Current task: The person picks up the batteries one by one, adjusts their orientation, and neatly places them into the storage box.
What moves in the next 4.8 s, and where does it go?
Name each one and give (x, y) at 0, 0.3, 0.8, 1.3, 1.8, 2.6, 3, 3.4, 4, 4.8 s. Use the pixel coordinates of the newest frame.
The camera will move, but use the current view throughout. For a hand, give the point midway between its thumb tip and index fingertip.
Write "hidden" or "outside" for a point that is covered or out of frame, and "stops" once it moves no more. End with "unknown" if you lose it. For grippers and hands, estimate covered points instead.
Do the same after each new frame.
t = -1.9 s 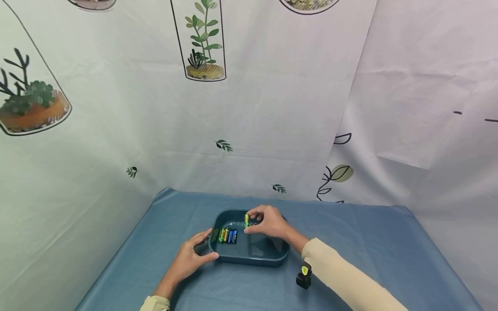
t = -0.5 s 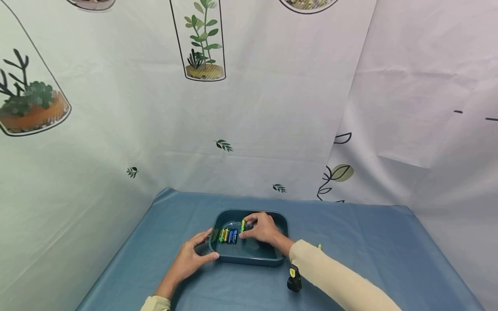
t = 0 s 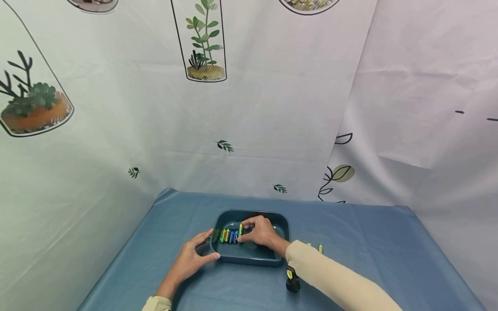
right hand: (235, 235) (235, 236) (235, 239) (235, 239) (235, 239) (237, 235) (247, 226) (282, 224) (316, 236) (319, 252)

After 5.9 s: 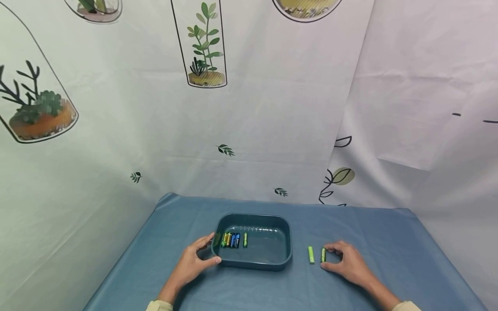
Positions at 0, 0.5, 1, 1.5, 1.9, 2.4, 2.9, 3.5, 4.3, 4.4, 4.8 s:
green and black battery: (324, 255) (325, 249) (320, 235) (305, 223) (293, 218) (278, 217) (271, 218) (265, 218) (257, 222) (255, 223) (252, 226)
right hand: (319, 260) (322, 254) (318, 240) (302, 228) (289, 223) (274, 221) (266, 221) (260, 222) (252, 226) (251, 227) (247, 231)

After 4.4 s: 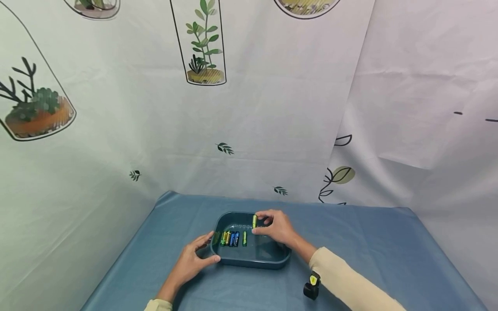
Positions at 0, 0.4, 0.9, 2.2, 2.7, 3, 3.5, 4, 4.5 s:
green and black battery: (254, 222) (251, 225) (248, 229) (248, 236) stops
right hand: (250, 226) (246, 230) (243, 234) (243, 240) (240, 242) (239, 242) (240, 242) (240, 242) (240, 236)

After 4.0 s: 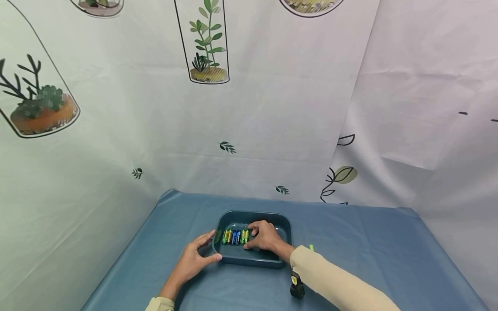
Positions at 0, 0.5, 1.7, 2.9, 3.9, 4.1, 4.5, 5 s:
light green battery: (312, 248) (312, 248) (312, 248) (312, 248) (315, 252) (315, 252) (317, 246) (315, 236)
right hand: (242, 241) (242, 235) (303, 233) (308, 254) (310, 257) (310, 257) (312, 251) (312, 240)

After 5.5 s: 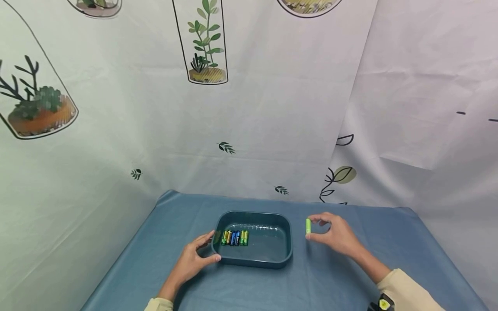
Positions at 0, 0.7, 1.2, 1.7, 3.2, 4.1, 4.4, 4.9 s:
light green battery: (308, 226) (293, 217) (281, 215) (273, 215) (257, 221) (252, 227) (251, 229) (250, 232)
right hand: (305, 230) (289, 221) (277, 218) (268, 218) (252, 225) (246, 232) (246, 234) (245, 237)

